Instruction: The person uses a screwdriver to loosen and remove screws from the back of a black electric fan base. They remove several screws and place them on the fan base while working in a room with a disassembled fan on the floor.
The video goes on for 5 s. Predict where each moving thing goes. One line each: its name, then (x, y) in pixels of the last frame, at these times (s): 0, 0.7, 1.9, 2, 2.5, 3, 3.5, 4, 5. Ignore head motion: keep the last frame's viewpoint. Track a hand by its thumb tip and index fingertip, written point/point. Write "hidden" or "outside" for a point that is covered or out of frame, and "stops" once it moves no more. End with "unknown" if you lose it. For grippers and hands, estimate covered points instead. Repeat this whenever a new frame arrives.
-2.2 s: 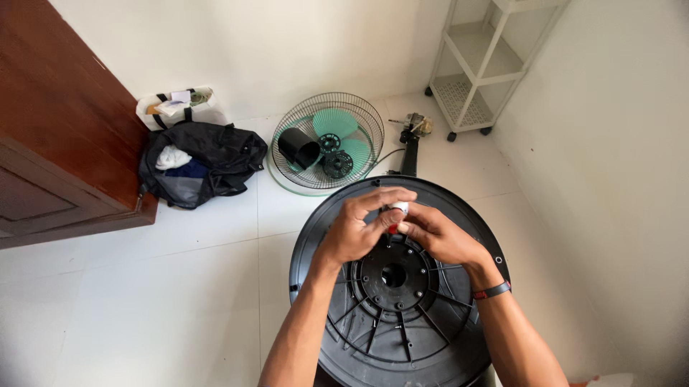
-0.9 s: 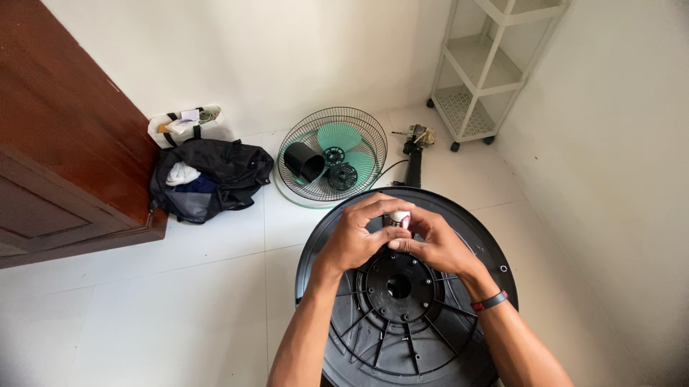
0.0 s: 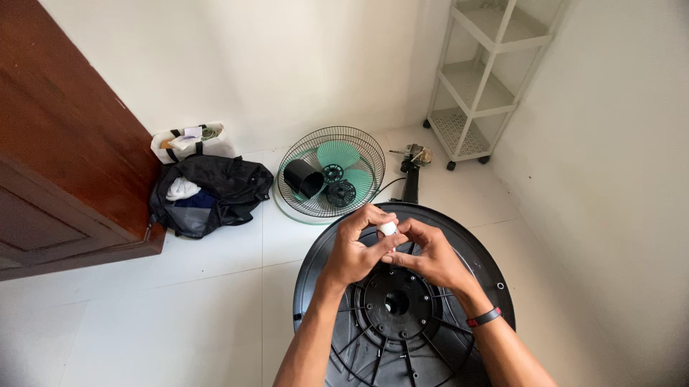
screwdriver with flag-patterned handle: (389, 232) (398, 230) (400, 239) (402, 240) (401, 238) (387, 234) (392, 236) (395, 242) (402, 244)
left hand: (403, 240)/(392, 223) (404, 235)/(399, 221) (409, 250)/(408, 226) (409, 252)/(412, 228) (405, 253)/(405, 226) (399, 250)/(386, 224) (400, 247)/(397, 219) (398, 257)/(409, 222) (411, 261)/(402, 230)

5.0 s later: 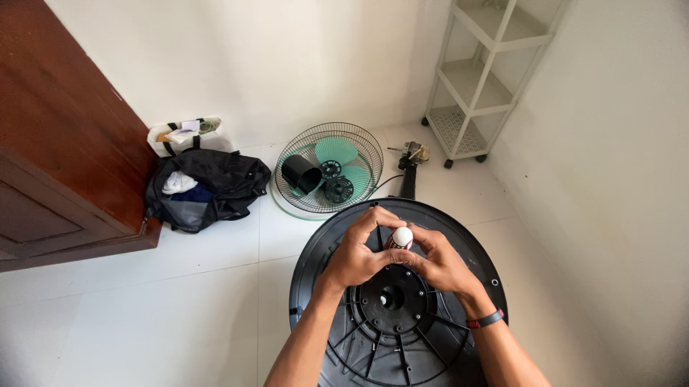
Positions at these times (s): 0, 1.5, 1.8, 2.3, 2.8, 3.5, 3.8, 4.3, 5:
left hand: (410, 258)/(401, 227) (403, 249)/(407, 225) (414, 257)/(402, 226) (403, 252)/(398, 221) (400, 247)/(399, 217) (405, 250)/(394, 219) (396, 245)/(400, 214) (395, 244)/(398, 216) (395, 245)/(391, 216)

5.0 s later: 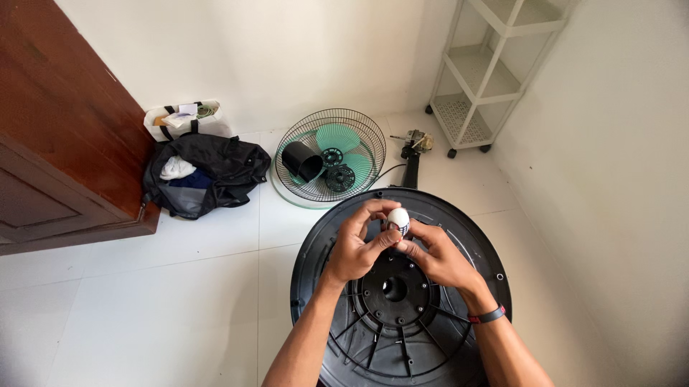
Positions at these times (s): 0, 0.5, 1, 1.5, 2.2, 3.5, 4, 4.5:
screwdriver with flag-patterned handle: (397, 225) (405, 223) (412, 202) (406, 211) (405, 212) (425, 213) (418, 215) (413, 219)
left hand: (401, 237)/(397, 208) (392, 225)/(393, 205) (389, 261)/(393, 251) (391, 262)/(394, 257) (376, 242)/(378, 236) (380, 266)/(376, 237) (376, 267)/(359, 240) (373, 268)/(359, 241)
right hand: (397, 249)/(389, 227) (398, 243)/(395, 220) (413, 214)/(411, 209) (409, 220)/(409, 218) (408, 220)/(409, 219) (417, 225)/(423, 214) (408, 228)/(413, 208) (404, 231)/(409, 217)

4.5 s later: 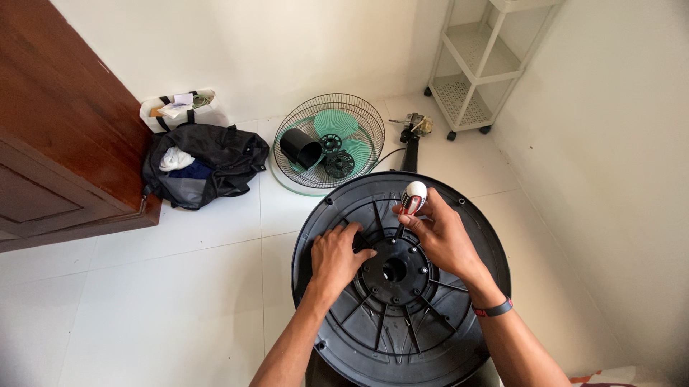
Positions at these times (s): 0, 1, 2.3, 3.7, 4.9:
screwdriver with flag-patterned handle: (411, 203) (412, 206) (403, 221) (407, 216) (400, 217)
left hand: (372, 254)/(357, 228) (373, 254)/(358, 228) (373, 252)/(359, 228) (413, 221)/(424, 201) (416, 221)/(413, 197)
right hand: (402, 216)/(407, 202) (403, 219)/(409, 206) (398, 234)/(396, 225) (404, 232)/(407, 225) (398, 227)/(402, 211)

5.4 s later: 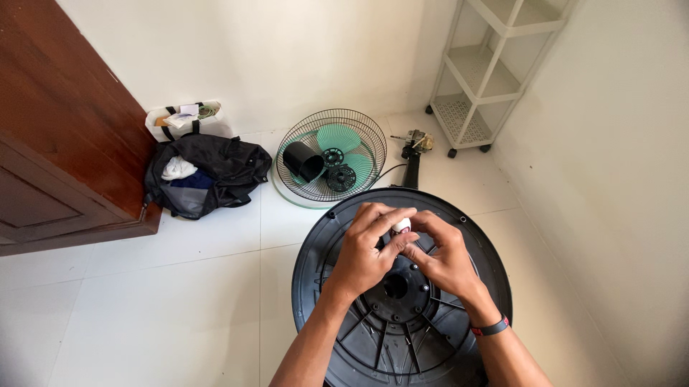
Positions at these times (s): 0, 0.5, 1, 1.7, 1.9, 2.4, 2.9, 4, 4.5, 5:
left hand: (417, 237)/(412, 207) (414, 232)/(413, 207) (409, 225)/(403, 208) (411, 222)/(413, 200) (418, 232)/(414, 203) (414, 227)/(402, 205) (414, 231)/(411, 201) (405, 221)/(409, 199) (414, 228)/(398, 207) (419, 237)/(410, 202)

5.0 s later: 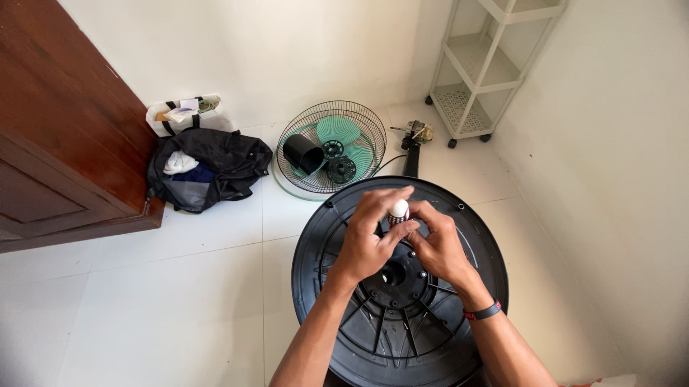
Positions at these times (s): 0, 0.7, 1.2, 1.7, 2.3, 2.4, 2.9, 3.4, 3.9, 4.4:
screwdriver with flag-patterned handle: (398, 215) (402, 215) (400, 214) (401, 209) (410, 209) (412, 208) (414, 208) (423, 202) (416, 198) (423, 195)
left hand: (415, 226)/(405, 191) (413, 225)/(402, 194) (411, 228)/(403, 193) (403, 220)/(394, 189) (388, 231)/(391, 217) (386, 244)/(393, 230) (393, 253)/(391, 242) (392, 252)/(391, 243) (384, 231)/(382, 225) (373, 222)/(373, 214)
right hand: (400, 228)/(399, 209) (395, 233)/(400, 211) (398, 229)/(399, 214) (396, 227)/(397, 206) (401, 228)/(402, 202) (402, 226)/(403, 201) (403, 224)/(406, 201) (409, 216)/(413, 196) (415, 209)/(414, 206) (424, 206)/(418, 210)

